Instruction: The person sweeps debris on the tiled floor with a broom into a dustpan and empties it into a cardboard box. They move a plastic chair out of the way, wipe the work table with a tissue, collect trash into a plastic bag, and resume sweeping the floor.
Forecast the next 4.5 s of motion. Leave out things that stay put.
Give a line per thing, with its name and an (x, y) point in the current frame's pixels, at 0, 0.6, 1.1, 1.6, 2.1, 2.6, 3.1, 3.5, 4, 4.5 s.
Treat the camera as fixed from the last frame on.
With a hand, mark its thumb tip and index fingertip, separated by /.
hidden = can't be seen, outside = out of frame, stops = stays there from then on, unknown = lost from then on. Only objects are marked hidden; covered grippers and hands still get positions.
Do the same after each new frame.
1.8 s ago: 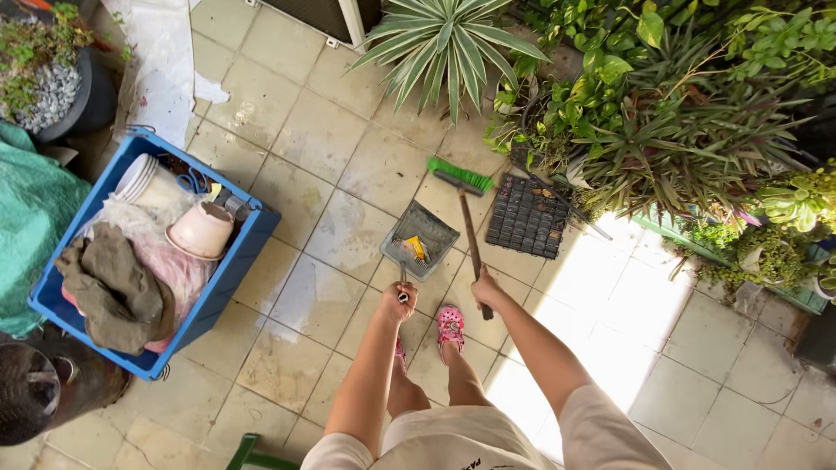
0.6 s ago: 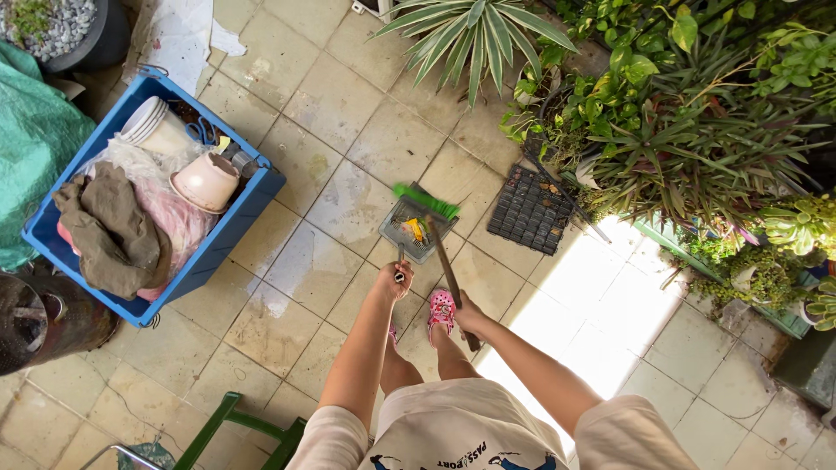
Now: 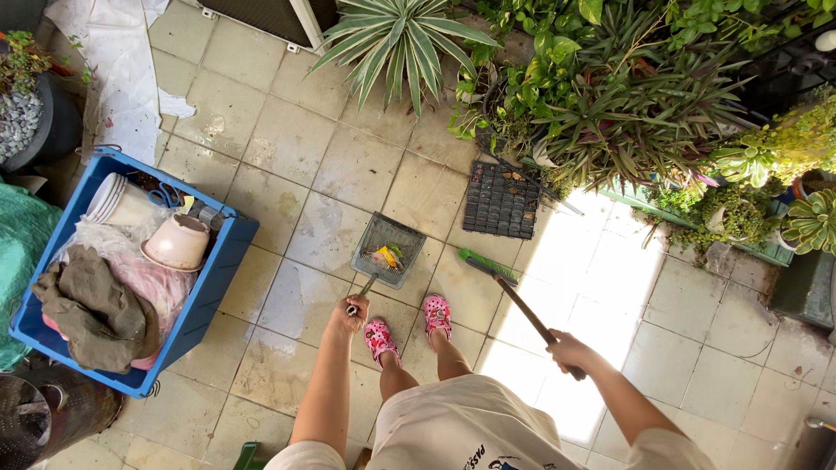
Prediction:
broom with green bristles and wooden handle: (512, 295) (512, 194) (405, 253) (271, 422) outside outside outside outside (333, 464) (276, 463)
gray long-handled dustpan: (388, 252) (351, 274) (296, 391) outside outside outside outside outside outside outside
yellow wrapper and debris: (387, 257) (350, 282) (301, 395) outside outside outside outside outside outside outside
left hand: (365, 283)/(354, 287) (340, 304)/(332, 315) (309, 430)/(308, 446) outside outside outside outside outside outside outside
right hand: (540, 348)/(541, 334) (535, 247)/(533, 236) (456, 271)/(468, 266) (327, 409)/(327, 403) outside outside (337, 449)/(321, 434) outside/(273, 469) (368, 436)/(356, 415) (395, 413)/(363, 390)

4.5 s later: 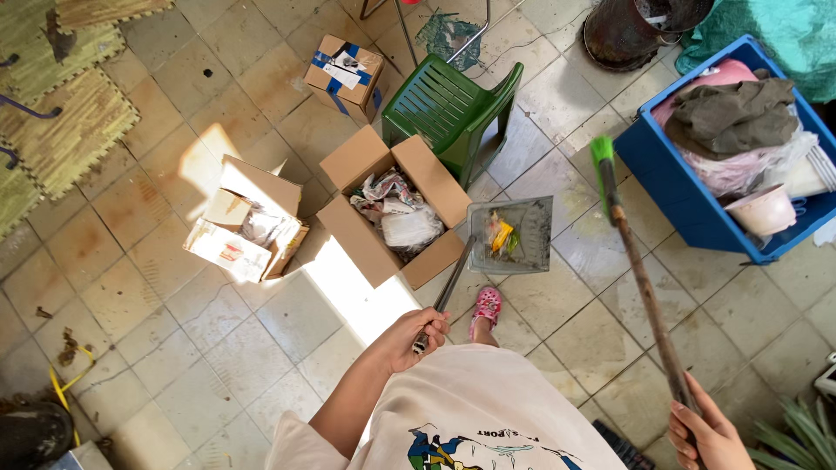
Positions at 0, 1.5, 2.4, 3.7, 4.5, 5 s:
broom with green bristles and wooden handle: (635, 261) (414, 283) (416, 281) (472, 300) (440, 304) (472, 310)
gray long-handled dustpan: (508, 236) (337, 244) (358, 260) (371, 224) (363, 264) (368, 253)
yellow wrapper and debris: (502, 236) hidden (335, 325) (363, 346) stops
left hand: (439, 317)/(444, 315) (341, 235)/(334, 248) (316, 219)/(309, 231) (353, 238)/(347, 257) (291, 226)/(285, 237) (321, 238)/(314, 253)
right hand: (678, 411)/(683, 378) (453, 409)/(452, 363) (472, 415)/(456, 367) (518, 461)/(514, 414) (503, 429)/(482, 382) (554, 455)/(529, 398)

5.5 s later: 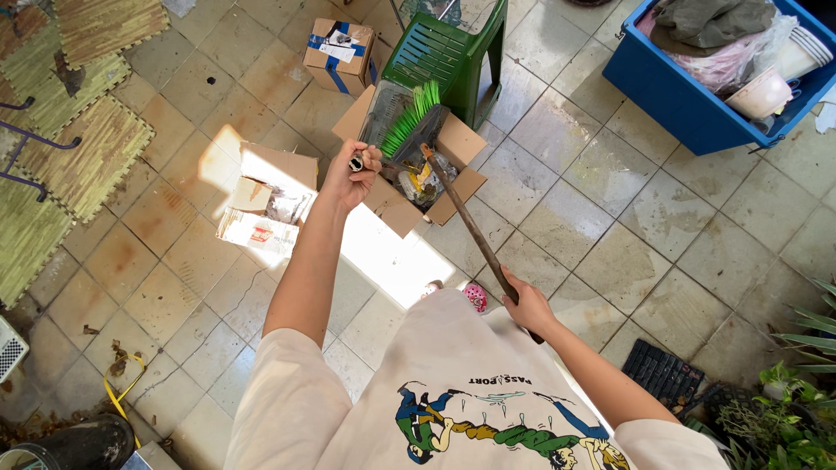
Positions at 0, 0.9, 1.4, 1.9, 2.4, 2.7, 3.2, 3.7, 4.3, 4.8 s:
broom with green bristles and wooden handle: (457, 202) (481, 196) (474, 215) (480, 192) (479, 204) (504, 220) (484, 216) (546, 225) (569, 263) (527, 297)
gray long-handled dustpan: (396, 121) (392, 121) (388, 137) (381, 123) (384, 145) (381, 134) (386, 130) (368, 98) (400, 156) (357, 229)
left hand: (367, 134)/(372, 143) (382, 150)/(375, 166) (363, 146)/(361, 162) (367, 149)/(362, 164) (345, 141)/(342, 153) (359, 153)/(354, 169) (351, 141)/(355, 148) (278, 162)/(294, 161) (320, 262)/(338, 255) (264, 340)/(284, 332)
right hand: (500, 296)/(499, 258) (547, 308)/(543, 274) (549, 311)/(528, 272) (536, 309)/(536, 276) (542, 304)/(532, 271) (564, 330)/(561, 298) (543, 313)/(535, 281) (621, 317)/(603, 299) (613, 289)/(620, 297) (557, 304)/(549, 312)

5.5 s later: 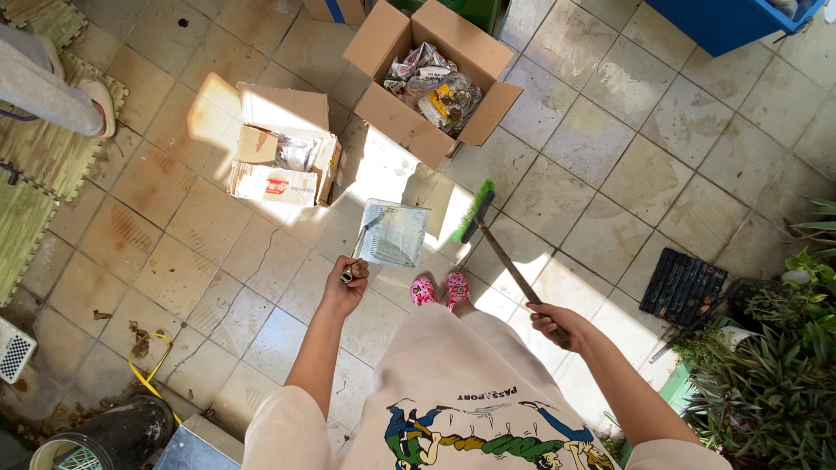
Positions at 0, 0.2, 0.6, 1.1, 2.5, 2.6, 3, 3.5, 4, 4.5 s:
broom with green bristles and wooden handle: (502, 255) (452, 234) (423, 192) (553, 259) (135, 250) (123, 236) (122, 168) (148, 122) (165, 97) (176, 84)
gray long-handled dustpan: (392, 234) (380, 229) (338, 207) (353, 227) (161, 243) (149, 230) (151, 164) (195, 130) (221, 119) (233, 111)
open cardboard box with red label: (283, 149) (283, 149) (283, 149) (283, 149) (283, 149) (283, 149) (283, 149) (286, 145) (291, 152) (373, 160)
left hand: (356, 252)/(356, 259) (361, 246)/(362, 251) (316, 267)/(323, 263) (285, 292)/(296, 285) (118, 263)/(124, 250) (108, 246)/(115, 234) (96, 177)/(114, 168) (96, 140)/(80, 136) (103, 92)/(102, 94) (115, 59)/(121, 73)
right hand: (529, 303)/(530, 311) (479, 269)/(476, 273) (457, 217)/(473, 230) (603, 307)/(626, 334) (166, 262)/(173, 284) (224, 228)/(225, 238) (315, 164)/(328, 167) (333, 156)/(338, 160) (321, 160)/(344, 162) (415, 180)/(426, 174)

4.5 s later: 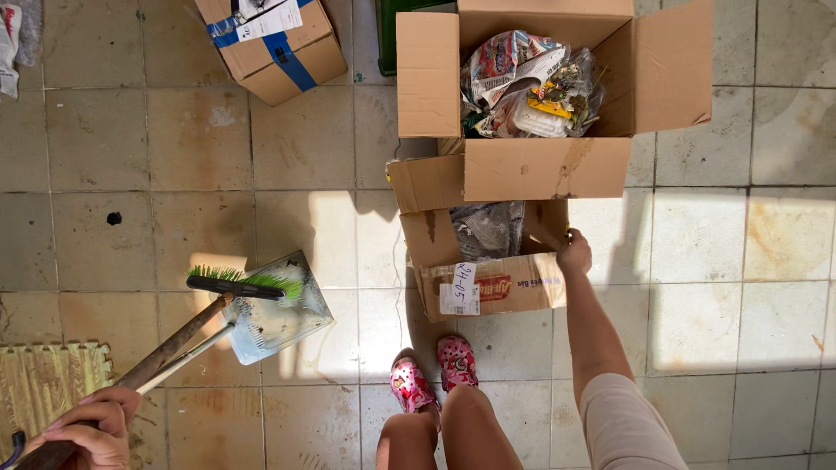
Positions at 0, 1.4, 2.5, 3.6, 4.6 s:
broom with green bristles and wooden handle: (183, 339) outside outside outside (213, 9)
gray long-handled dustpan: (277, 311) (54, 134) outside outside (288, 109)
small cardboard box with blue tape: (274, 42) (274, 42) (286, 48) (266, 72) (504, 265)
left hand: (74, 383)/(99, 394) outside outside outside outside
right hand: (564, 233)/(569, 215) (327, 86)/(346, 85) (344, 46)/(348, 56) (274, 131)/(292, 111) (412, 240)/(443, 238)

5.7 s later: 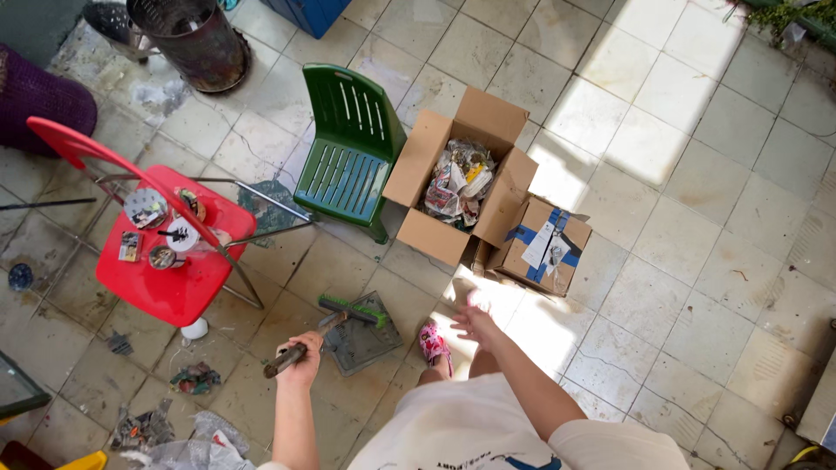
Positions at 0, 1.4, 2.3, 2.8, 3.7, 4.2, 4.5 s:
broom with green bristles and wooden handle: (327, 328) (222, 382) (162, 448) outside outside outside outside
gray long-handled dustpan: (361, 336) (244, 342) (186, 421) outside outside outside outside
green plastic chair: (350, 150) (342, 137) (246, 55) (103, 129) outside outside outside
left hand: (292, 336)/(304, 329) (188, 434)/(208, 414) outside/(149, 467) outside outside outside outside
right hand: (460, 301)/(452, 300) (343, 84)/(357, 65) (277, 25)/outside unknown

